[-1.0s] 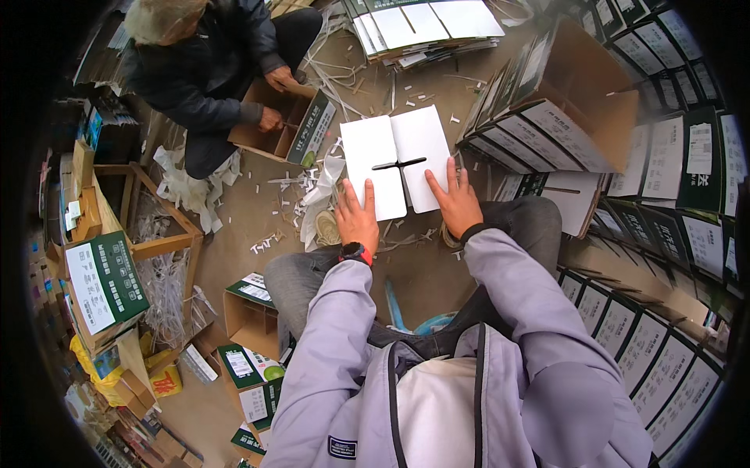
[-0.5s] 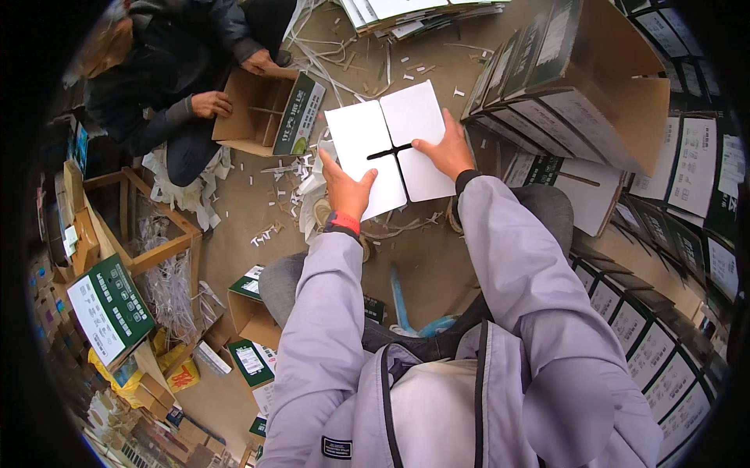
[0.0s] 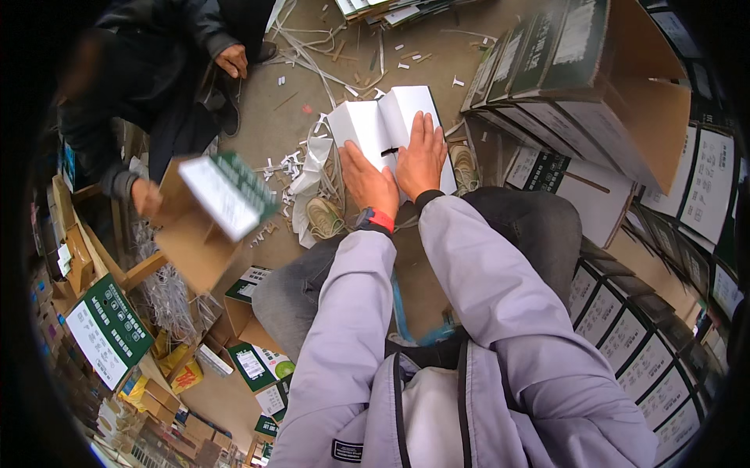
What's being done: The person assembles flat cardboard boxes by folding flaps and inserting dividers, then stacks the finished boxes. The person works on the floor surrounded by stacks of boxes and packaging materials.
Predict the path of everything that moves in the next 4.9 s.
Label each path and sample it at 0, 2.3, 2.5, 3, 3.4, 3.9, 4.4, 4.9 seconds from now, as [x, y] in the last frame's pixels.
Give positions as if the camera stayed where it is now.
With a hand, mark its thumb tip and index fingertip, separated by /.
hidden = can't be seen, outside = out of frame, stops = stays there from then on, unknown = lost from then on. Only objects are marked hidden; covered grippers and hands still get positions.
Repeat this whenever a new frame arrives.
green and white cardboard box: [390, 143] [388, 178] [391, 165] hidden hidden [699, 124] [663, 59] [666, 77]
left hand: [384, 168]/[346, 143] [354, 220]/[348, 210] [347, 210]/[343, 213] [408, 180]/[408, 142] [587, 142]/[605, 106] [581, 186]/[600, 156] [573, 180]/[601, 146] [462, 239]/[471, 211]
right hand: [403, 147]/[422, 115] [399, 157]/[401, 160] [403, 159]/[405, 160] [695, 65]/[692, 60] [715, 156]/[705, 137] [702, 144]/[695, 144] [670, 94]/[672, 94] [666, 88]/[662, 68]

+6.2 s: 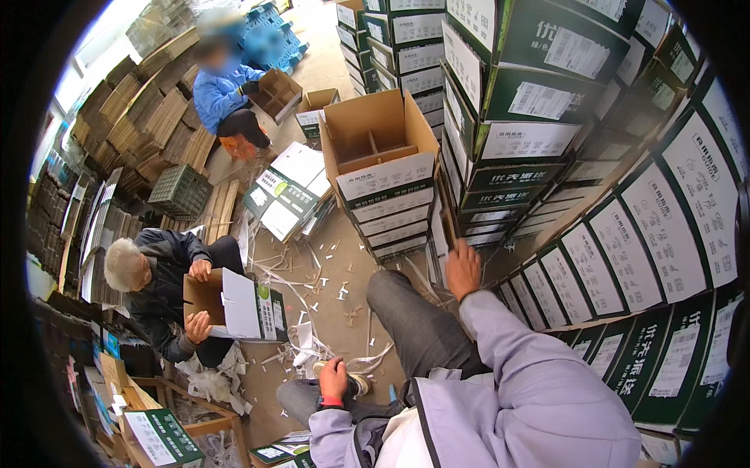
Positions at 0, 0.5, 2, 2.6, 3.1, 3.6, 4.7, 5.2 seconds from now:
green and white cardboard box: [443, 234] [454, 226] [312, 316] [329, 319] [327, 318] [335, 310] [351, 324] [345, 326]
left hand: [342, 363]/[340, 359] [350, 355]/[349, 350] [348, 340]/[339, 336] [350, 342]/[337, 334] [321, 323]/[296, 324] [306, 368]/[294, 352] [299, 314]/[296, 306] [333, 317]/[307, 303]
right hand: [452, 259]/[454, 254] [472, 287]/[480, 287] [355, 351]/[357, 346] [357, 342]/[355, 320] [356, 340]/[357, 331] [360, 290]/[368, 287] [379, 360]/[373, 354] [355, 344]/[342, 318]

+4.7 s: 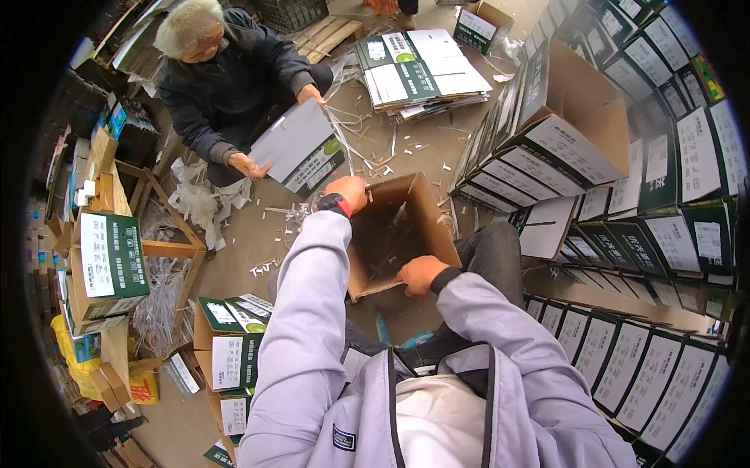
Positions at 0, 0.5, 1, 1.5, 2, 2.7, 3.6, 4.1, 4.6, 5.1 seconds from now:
green and white cardboard box: [396, 234] [386, 227] [383, 235] [385, 242] [380, 234] [382, 232] [382, 229] [384, 236] [394, 223] [396, 251]
left hand: [359, 192]/[360, 181] [390, 218]/[372, 185] [390, 227]/[376, 201] [400, 256]/[385, 233] [358, 279]/[345, 275] [370, 267]/[355, 245] [378, 245]/[354, 224] [352, 224]/[343, 219] [328, 241]/[347, 245] [365, 261]/[360, 263]
right hand: [409, 294]/[404, 283] [394, 261]/[401, 227] [404, 246]/[404, 244] [405, 254]/[403, 239] [432, 265]/[438, 226] [412, 255]/[411, 226] [391, 230]/[405, 205] [412, 208]/[418, 201] [441, 238]/[434, 251] [405, 249]/[402, 237]

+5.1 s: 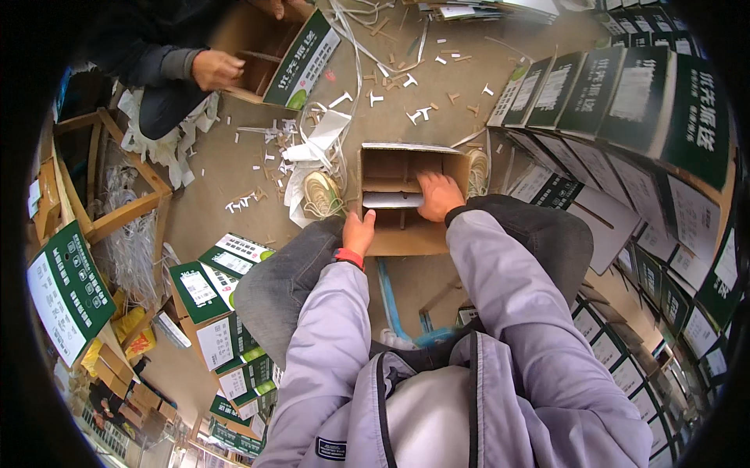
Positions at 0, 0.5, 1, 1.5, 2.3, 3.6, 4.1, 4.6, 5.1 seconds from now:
green and white cardboard box: [578, 214] [578, 214] [578, 214] [578, 214] [578, 214] [578, 214] [580, 193] [569, 209] [571, 254]
right hand: [424, 200]/[420, 182] [426, 197]/[423, 189] [424, 193]/[424, 198] [417, 194]/[418, 194] unknown

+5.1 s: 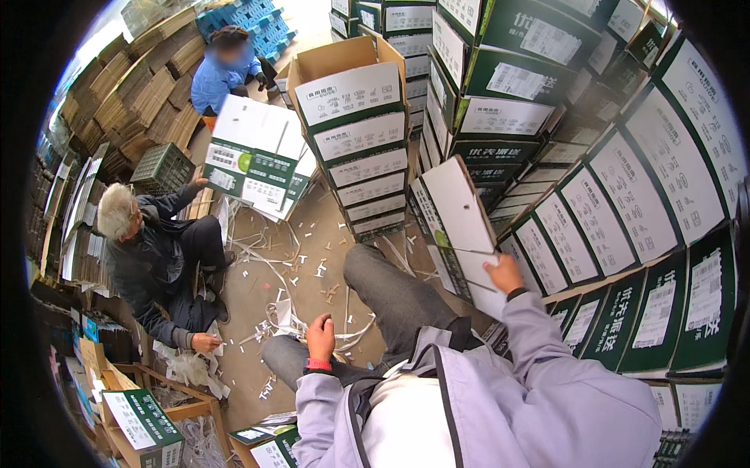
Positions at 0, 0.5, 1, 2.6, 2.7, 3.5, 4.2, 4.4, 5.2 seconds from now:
green and white cardboard box: [459, 238] [420, 234] [294, 256] [323, 315] [325, 313] [322, 302] [319, 306] [313, 300] [321, 306]
left hand: [326, 323]/[326, 317] [323, 299]/[299, 281] [236, 284]/[205, 280] [318, 326]/[306, 318] [316, 330]/[301, 320] [322, 338]/[318, 350] [307, 338]/[299, 339] [300, 335]/[290, 336] [285, 285]/[282, 279]
right hand: [480, 266]/[488, 261] [476, 252]/[469, 236] [328, 248]/[316, 240] [355, 312]/[357, 307] [358, 312]/[360, 308] [359, 291]/[363, 271] [346, 284]/[341, 258] [359, 331]/[337, 315] [340, 328]/[347, 311]

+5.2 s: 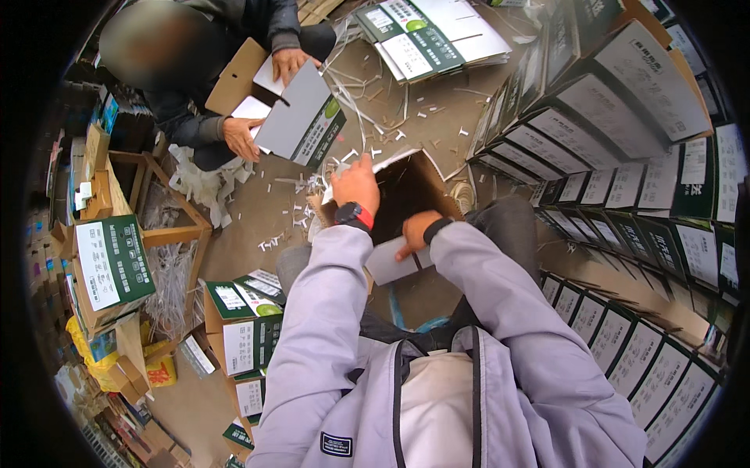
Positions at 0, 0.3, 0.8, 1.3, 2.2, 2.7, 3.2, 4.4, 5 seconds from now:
green and white cardboard box: [387, 213] [378, 218] [376, 213] [375, 222] [383, 222] [381, 223] [384, 215] [396, 189] [413, 225]
left hand: [365, 172]/[366, 162] [381, 208]/[358, 178] [378, 213]/[366, 192] [396, 245]/[383, 231] [363, 266]/[363, 233] [364, 240]/[323, 224] [382, 235]/[352, 214] [331, 223]/[348, 223] [375, 240]/[364, 238]
right hand: [399, 261]/[414, 242] [389, 250]/[391, 217] [401, 230]/[404, 222] [399, 255]/[395, 233] [433, 253]/[408, 233] [400, 215]/[420, 185] [399, 215]/[414, 187] [457, 208]/[444, 219] [419, 233]/[417, 225]

